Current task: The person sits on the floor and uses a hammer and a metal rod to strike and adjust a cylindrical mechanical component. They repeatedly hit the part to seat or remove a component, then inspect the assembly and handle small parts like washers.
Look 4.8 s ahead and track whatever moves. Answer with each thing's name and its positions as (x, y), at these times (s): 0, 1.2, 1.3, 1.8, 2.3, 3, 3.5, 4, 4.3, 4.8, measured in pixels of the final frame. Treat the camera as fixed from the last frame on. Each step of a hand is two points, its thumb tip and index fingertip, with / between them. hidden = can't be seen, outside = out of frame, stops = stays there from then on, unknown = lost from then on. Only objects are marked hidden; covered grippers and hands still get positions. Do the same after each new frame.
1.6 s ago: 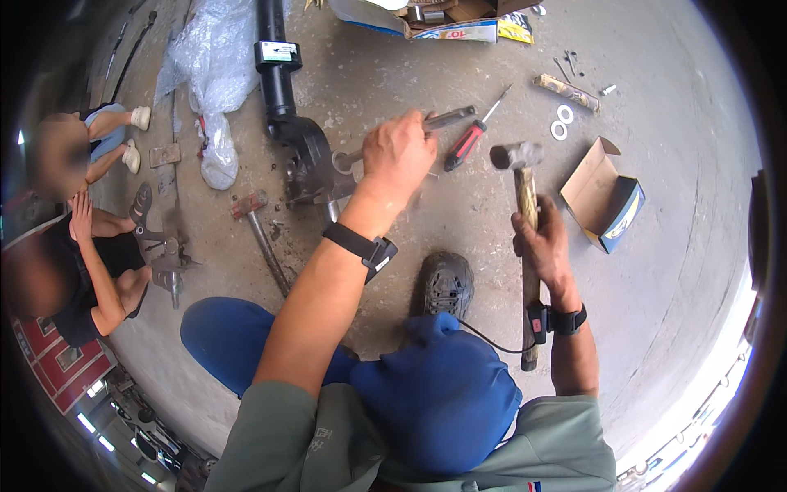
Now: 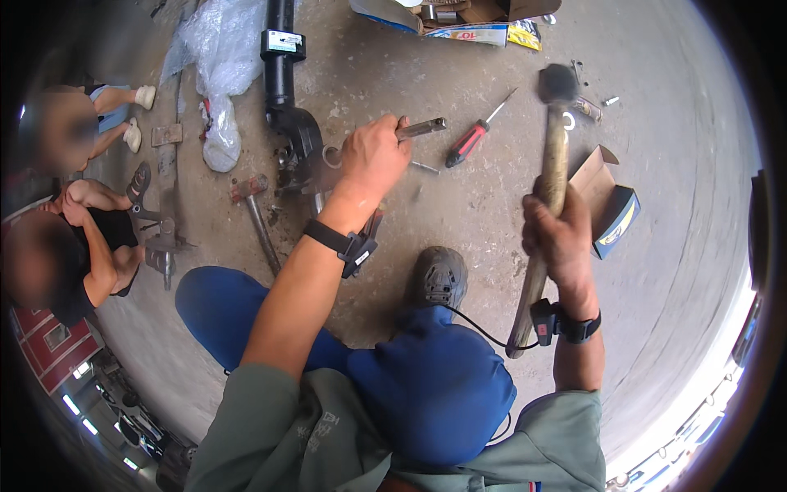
sledgehammer with wooden handle: (552, 184) (475, 195) (466, 197) (459, 200) (456, 201) (549, 175) (553, 173) (532, 179) (439, 194) (430, 219)
long steel rod: (403, 133) (386, 140) (383, 143) (378, 144) (372, 149) (357, 148) (353, 149) (347, 151) (349, 151) (359, 149)
left hand: (405, 126)/(392, 133) (400, 128)/(389, 133) (394, 130)/(386, 135) (390, 122)/(382, 126) (385, 122)/(375, 125) (372, 134)/(364, 138) (369, 133)/(360, 138) (365, 136)/(352, 138) (360, 142)/(351, 140) (369, 154)/(358, 147)
right hand: (527, 198)/(533, 195) (491, 205)/(498, 200) (473, 214)/(481, 207) (468, 218)/(480, 205) (455, 217)/(465, 205) (508, 189)/(512, 183) (507, 186)/(515, 183) (492, 178)/(498, 184) (425, 211)/(437, 199) (409, 214)/(419, 218)

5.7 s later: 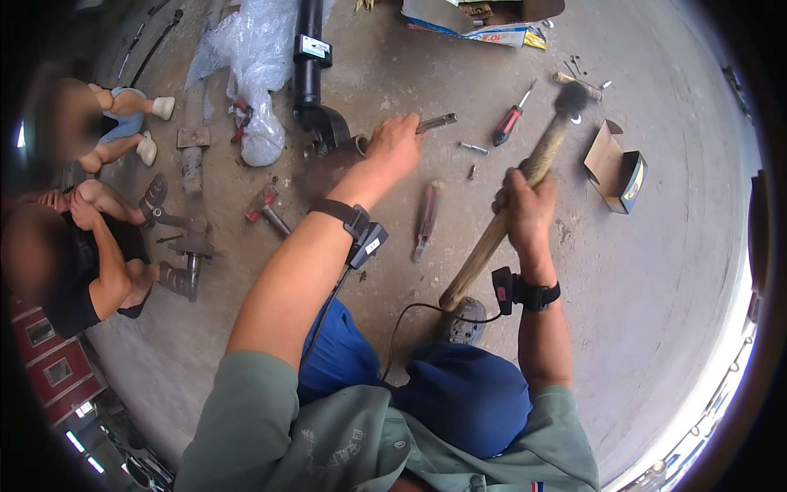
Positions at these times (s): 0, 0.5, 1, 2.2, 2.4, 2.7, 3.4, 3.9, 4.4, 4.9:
sledgehammer with wooden handle: (531, 172) (556, 163) (564, 160) (452, 206) (516, 178) (435, 204) (451, 145) (439, 145) (449, 165) (479, 181)
long steel rod: (413, 129) (402, 134) (397, 132) (379, 137) (379, 137) (366, 144) (376, 144) (379, 143) (393, 149) (382, 142)
black axle assembly with steering knuckle and spindle: (327, 124) (327, 124) (327, 124) (327, 124) (327, 124) (327, 124) (312, 123) (320, 124) (319, 134) (309, 129)
left hand: (417, 133)/(408, 129) (406, 137)/(401, 129) (405, 136)/(397, 130) (384, 141)/(379, 132) (384, 140)/(378, 132) (372, 154)/(361, 132) (337, 202)/(330, 203) (332, 207)/(324, 206) (331, 216)/(320, 211) (331, 210)/(301, 209)
right hand: (500, 178)/(506, 181) (521, 164)/(524, 171) (525, 156)/(526, 165) (437, 212)/(444, 210) (491, 172)/(496, 176) (425, 204)/(432, 199) (425, 133)/(453, 146) (409, 121)/(431, 142) (427, 148)/(437, 160) (462, 168)/(468, 174)

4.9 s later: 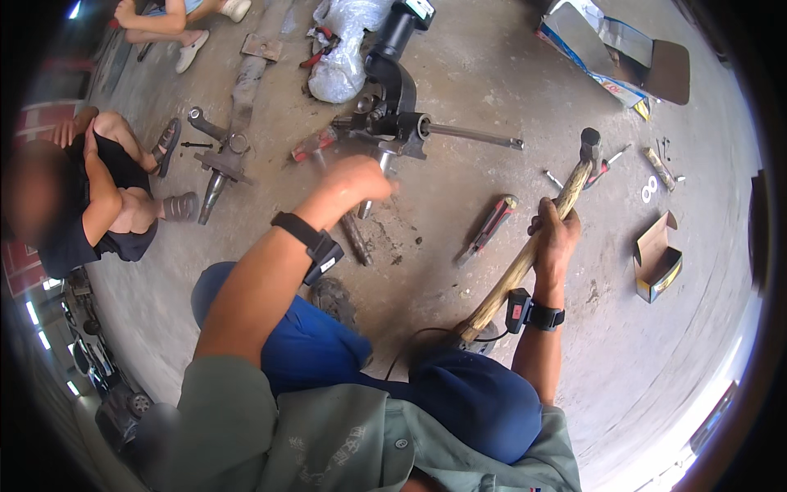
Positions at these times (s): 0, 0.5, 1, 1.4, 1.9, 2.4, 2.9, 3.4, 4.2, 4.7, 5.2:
sledgehammer with wooden handle: (553, 219) (543, 241) (549, 237) (531, 239) (540, 242) (542, 237) (522, 227) (485, 229) (479, 225) (518, 243) (509, 246)
long steel rod: (476, 135) (481, 147) (481, 150) (479, 148) (469, 146) (449, 140) (447, 140) (442, 140) (363, 122) (291, 120) (291, 120)
left hand: (395, 182)/(360, 167) (453, 148)/(449, 135) (454, 151)/(452, 142) (452, 150)/(453, 141) (441, 147)/(443, 139) (438, 144)/(442, 138) (441, 144)/(444, 139) (437, 144)/(441, 139) (440, 142)/(442, 137) (454, 148)/(455, 127) (298, 132)/(297, 131)
right hand: (544, 199)/(545, 206) (533, 232)/(532, 237) (542, 225)/(541, 231) (520, 230)/(521, 231) (534, 229)/(532, 232) (536, 222)/(534, 226) (510, 213)/(506, 220) (478, 216)/(481, 220) (472, 209)/(472, 215) (518, 225)/(515, 232) (519, 223)/(533, 221)

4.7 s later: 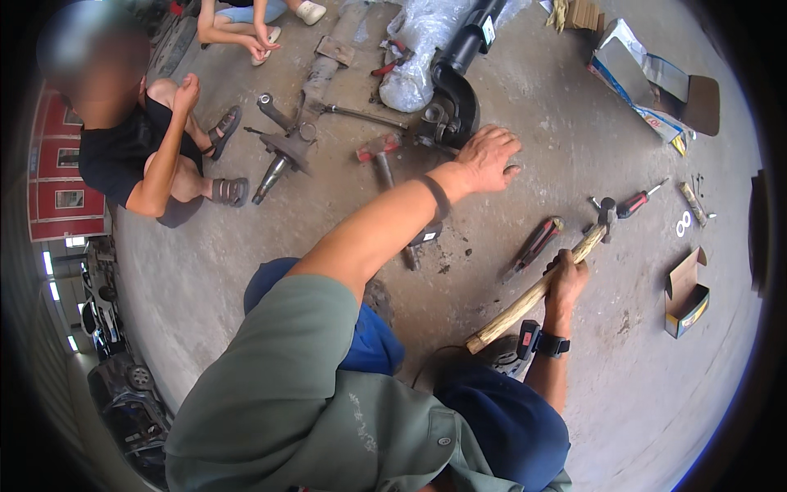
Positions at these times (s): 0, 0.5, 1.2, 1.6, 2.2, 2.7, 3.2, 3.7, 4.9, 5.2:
black axle assembly with steering knuckle and spindle: (462, 102) (462, 102) (468, 96) (509, 117) (544, 144) (539, 149) (535, 149) (539, 153) (533, 146) (530, 144)
left hand: (514, 167)/(518, 148) (374, 129)/(371, 129) (411, 162)/(410, 161) (401, 174)/(401, 172) (475, 139)/(465, 122) (562, 152)/(557, 145) (561, 149)/(558, 142) (562, 151)/(560, 143) (495, 155)/(488, 163) (517, 207)/(516, 219)
right hand: (564, 249)/(561, 256) (566, 245)/(579, 245) (428, 163)/(428, 172) (480, 194)/(483, 201) (522, 224)/(525, 234) (515, 222)/(528, 230) (502, 229)/(507, 241) (502, 221)/(505, 233) (499, 235)/(504, 240) (484, 222)/(483, 227)

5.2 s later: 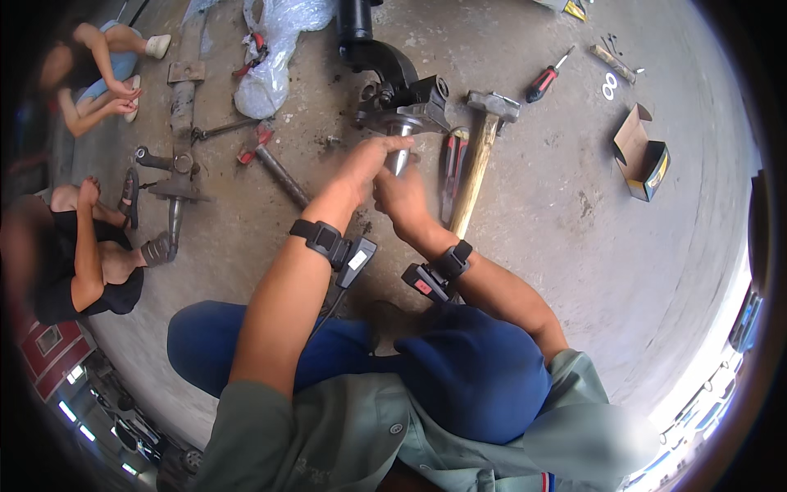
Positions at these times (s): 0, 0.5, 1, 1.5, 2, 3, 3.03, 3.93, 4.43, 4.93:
sledgehammer with wooden handle: (473, 175) (473, 175) (525, 168) (518, 69) (596, 42) (487, 71) (490, 78) (481, 96) stops
black axle assembly with steering knuckle and spindle: (393, 68) (394, 71) (395, 67) (399, 71) (388, 65) (403, 69) (402, 69) (382, 81) stops
left hand: (404, 137)/(410, 148) (420, 161)/(415, 164) (426, 163)/(420, 163) (432, 163)/(422, 158) (424, 161)/(419, 157) (432, 167)/(424, 161) (430, 169)/(423, 163) (386, 179)/(377, 174) (395, 192)/(379, 184) (398, 194)/(383, 187)
right hand: (377, 168)/(381, 172) (468, 181)/(499, 177) (507, 140)/(509, 148) (512, 52)/(519, 63) outside (514, 91)/(526, 91) (513, 97)/(524, 96) (360, 85)/(393, 78) (359, 88)/(390, 81) (356, 91)/(386, 85)

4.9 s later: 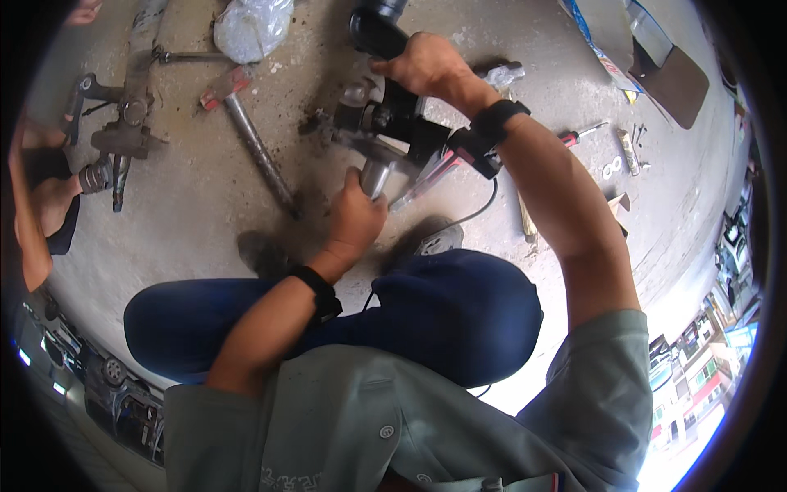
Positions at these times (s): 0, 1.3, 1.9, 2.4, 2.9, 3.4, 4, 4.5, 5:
left hand: (376, 194)/(362, 180) (367, 204)/(357, 188) (355, 202)/(348, 186) (341, 196)/(337, 180) (354, 200)/(346, 186) (340, 199)/(332, 182) (356, 196)/(347, 179) (352, 201)/(344, 186) (351, 202)/(342, 188)
right hand: (374, 68)/(408, 69) (376, 66)/(408, 61) (371, 62)/(370, 58) (365, 64)/(387, 62) (369, 59)/(391, 63) (365, 52)/(386, 62) (359, 57)/(391, 62) (383, 55)/(354, 57) (377, 47)/(367, 49)

